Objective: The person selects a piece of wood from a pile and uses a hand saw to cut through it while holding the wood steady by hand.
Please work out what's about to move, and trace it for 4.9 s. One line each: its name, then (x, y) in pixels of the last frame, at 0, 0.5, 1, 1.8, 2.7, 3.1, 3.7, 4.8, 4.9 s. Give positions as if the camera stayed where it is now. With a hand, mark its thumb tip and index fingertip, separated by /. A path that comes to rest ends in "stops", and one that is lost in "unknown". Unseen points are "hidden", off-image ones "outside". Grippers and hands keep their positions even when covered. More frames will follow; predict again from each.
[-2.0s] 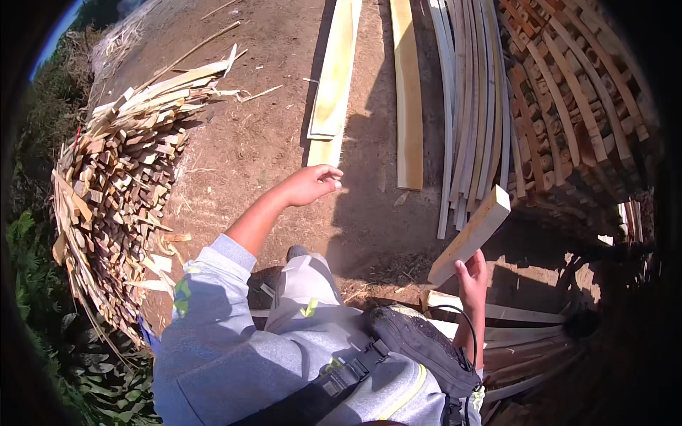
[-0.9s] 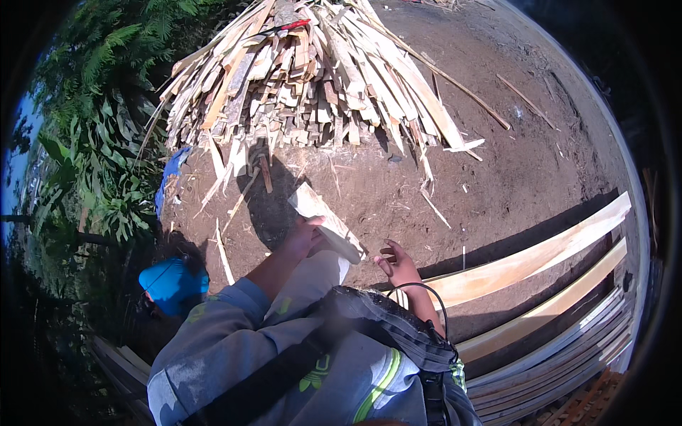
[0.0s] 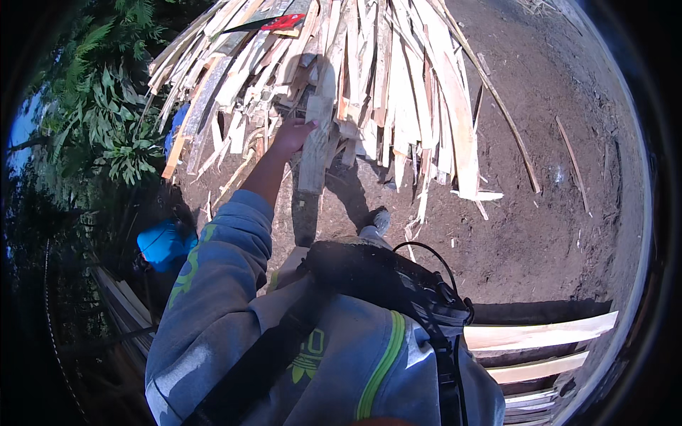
short wooden block: (315, 144) (316, 146) (325, 145) (329, 145) (326, 160) (324, 141) (317, 142) (323, 138) (324, 137)
hand saw with red handle: (266, 23) (266, 23) (266, 23) (266, 23) (270, 34) (290, 56) (326, 101) (331, 119) (322, 121)
left hand: (318, 118)/(308, 122) (321, 125)/(306, 129) (314, 172)/(302, 185) (326, 171)/(328, 182) (318, 177)/(316, 201) (335, 169)/(294, 154) (328, 159)/(301, 145) (335, 157)/(307, 145) (334, 159)/(308, 144)
right hand: (441, 291)/(439, 293) (457, 190)/(456, 188) (500, 226)/(501, 227) (348, 112)/(348, 101) (297, 33)/(288, 16) (285, 35)/(287, 28) (373, 100)/(371, 97) (369, 106)/(365, 103) (359, 107)/(356, 105)

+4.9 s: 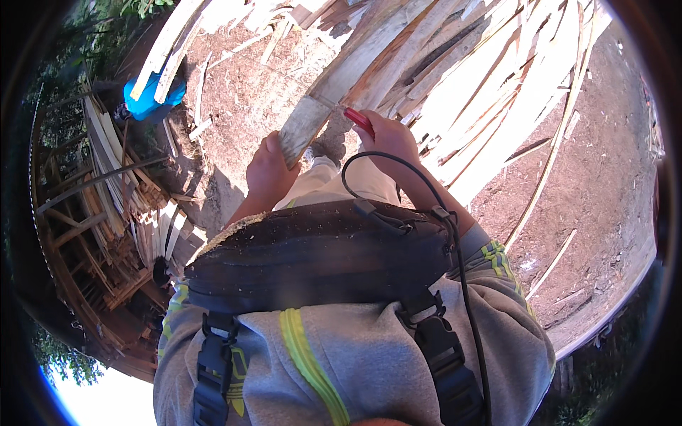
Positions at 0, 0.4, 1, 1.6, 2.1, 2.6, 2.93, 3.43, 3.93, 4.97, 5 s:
short wooden block: (302, 130) (299, 130) (287, 135) (243, 201) (258, 218) (214, 174) (236, 78) outside outside outside outside
hand saw with red handle: (318, 98) (313, 100) (375, 82) (313, 90) (371, 123) (443, 46) (436, 69) (492, 153) (471, 188) (455, 171) (453, 172)
left hand: (296, 165)/(276, 135) (296, 163)/(276, 133) (285, 168)/(260, 137) (262, 223)/(232, 213) (269, 234)/(247, 225) (228, 182)/(204, 177) (241, 127)/(211, 94) (343, 5)/outside outside (289, 92)/(290, 82) (289, 101)/(291, 93)
right hand: (358, 130)/(362, 116) (354, 129)/(357, 124) (429, 150)/(431, 135) (368, 131)/(374, 118) (429, 165)/(424, 153) (460, 114)/(461, 113) (449, 135)/(455, 129) (474, 193)/(474, 195) (454, 224)/(452, 227) (453, 211)/(451, 213) (451, 211)/(450, 213)

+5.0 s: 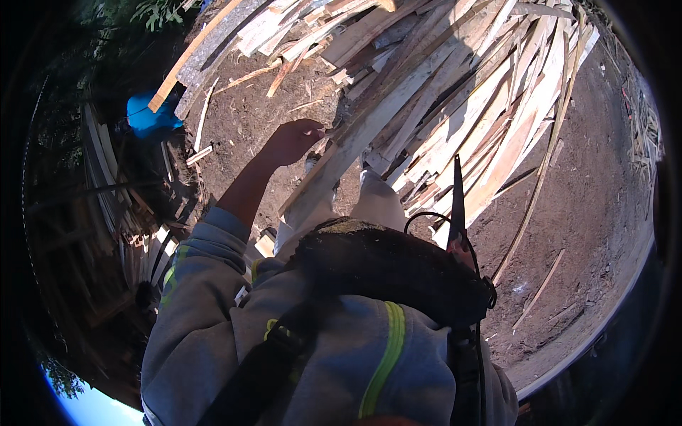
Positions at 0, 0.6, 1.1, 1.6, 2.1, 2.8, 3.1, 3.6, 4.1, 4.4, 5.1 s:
hand saw with red handle: (457, 204) (424, 252) (403, 268) (433, 236) (479, 208) (470, 206) (469, 207) (483, 253) (330, 210) (336, 173) (338, 162)
long wooden plank: (382, 112) (363, 134) (363, 132) (370, 119) (384, 103) (384, 112) (388, 111) (365, 127) (340, 154) (335, 155) (337, 150)
left hand: (322, 135)/(321, 128) (354, 134)/(351, 133) (356, 134)/(346, 128) (339, 137)/(337, 140) (349, 138)/(332, 138) (353, 142)/(333, 136) (359, 142)/(339, 135) (334, 174)/(321, 159) (318, 215)/(316, 207) stops
right hand: (455, 240)/(453, 242) (408, 285)/(408, 284) (389, 300)/(393, 294) (426, 269)/(424, 269) (473, 239)/(473, 236) (470, 240)/(464, 249) (469, 244)/(463, 249) (483, 255)/(486, 238) (376, 260)/(359, 236) (370, 211)/(363, 190) (358, 183)/(368, 170)

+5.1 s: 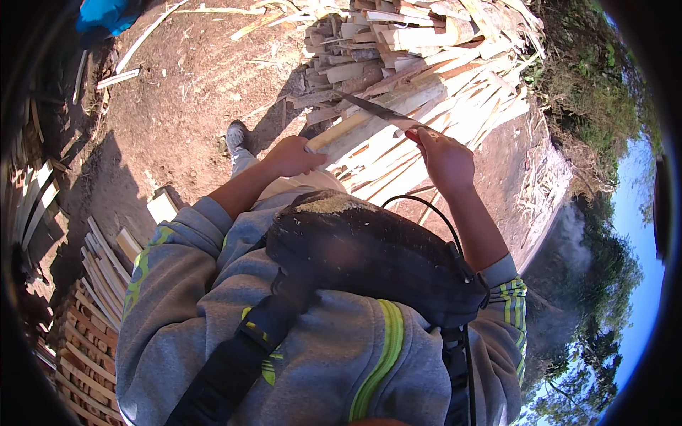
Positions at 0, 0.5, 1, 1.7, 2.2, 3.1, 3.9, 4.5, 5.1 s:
hand saw with red handle: (396, 119) (405, 125) (397, 121) (402, 125) (321, 111) (372, 110) (371, 109) (387, 115) (461, 90)
left hand: (327, 160)/(310, 161) (327, 159)/(312, 161) (327, 160)/(311, 162) (328, 160)/(311, 160) (328, 159)/(312, 162) (333, 160)/(314, 166) (290, 150)/(280, 163) (202, 191)/(196, 201) (238, 148)/(231, 149)
right hand: (418, 142)/(419, 136) (421, 149)/(420, 134) (423, 145)/(419, 131) (417, 155)/(415, 136) (364, 145)/(358, 123) (391, 133)/(387, 121) (401, 133)/(395, 118) (395, 132)/(399, 122) (447, 142)/(444, 135)

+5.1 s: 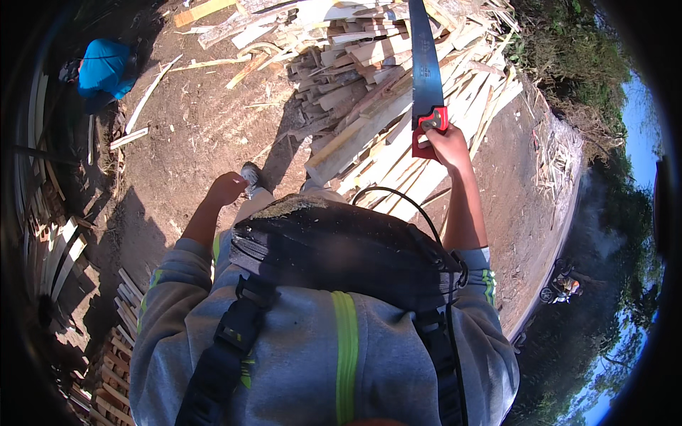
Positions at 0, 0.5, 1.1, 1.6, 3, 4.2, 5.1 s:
hand saw with red handle: (426, 80) (410, 182) (428, 153) (386, 118) (406, 115) (382, 112) (390, 116)
long wooden plank: (373, 122) (395, 120) (427, 103) (423, 95) (397, 107) (435, 106) (434, 105)
left hand: (248, 183)/(242, 186) (322, 164)/(315, 132) (332, 160)/(336, 123) (333, 158)/(327, 127) (321, 167)/(320, 146) (351, 167)/(335, 156) (346, 166)/(331, 156)
right hand: (428, 131)/(425, 127) (403, 209)/(396, 211) (428, 177)/(422, 183) (404, 150)/(400, 158) (426, 145)/(423, 152) (408, 149)/(401, 137) (419, 154)/(412, 131)

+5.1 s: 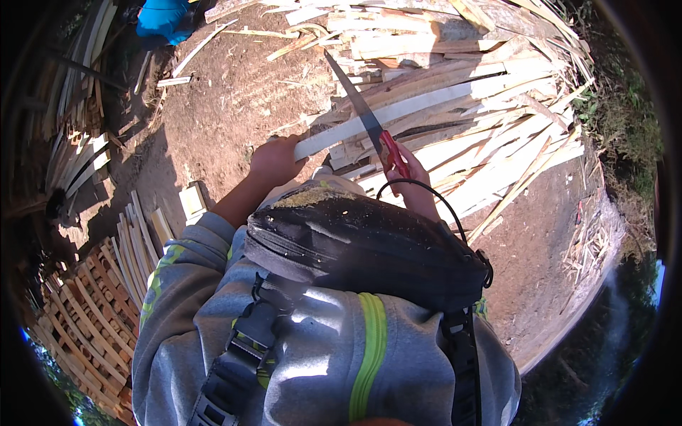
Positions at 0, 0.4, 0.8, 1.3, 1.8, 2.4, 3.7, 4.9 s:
hand saw with red handle: (367, 117) (373, 119) (383, 126) (372, 112) (377, 121) (366, 141) (348, 99) (357, 122)
long wooden plank: (403, 109) (406, 107) (408, 106) (407, 102) (403, 96) (382, 115) (383, 89) (371, 85)
left hand: (307, 160)/(298, 145) (311, 159)/(297, 145) (309, 158)/(299, 143) (300, 158)/(290, 142) (289, 141)/(283, 124) (298, 156)/(302, 125) (286, 130)/(281, 108) (272, 125)/(270, 108)
right hand: (387, 172)/(394, 142) (399, 158)/(400, 130) (415, 149)/(408, 121) (404, 142)/(401, 113) (410, 155)/(411, 132) (385, 185)/(388, 156) (362, 151)/(369, 125) (375, 168)/(378, 144)

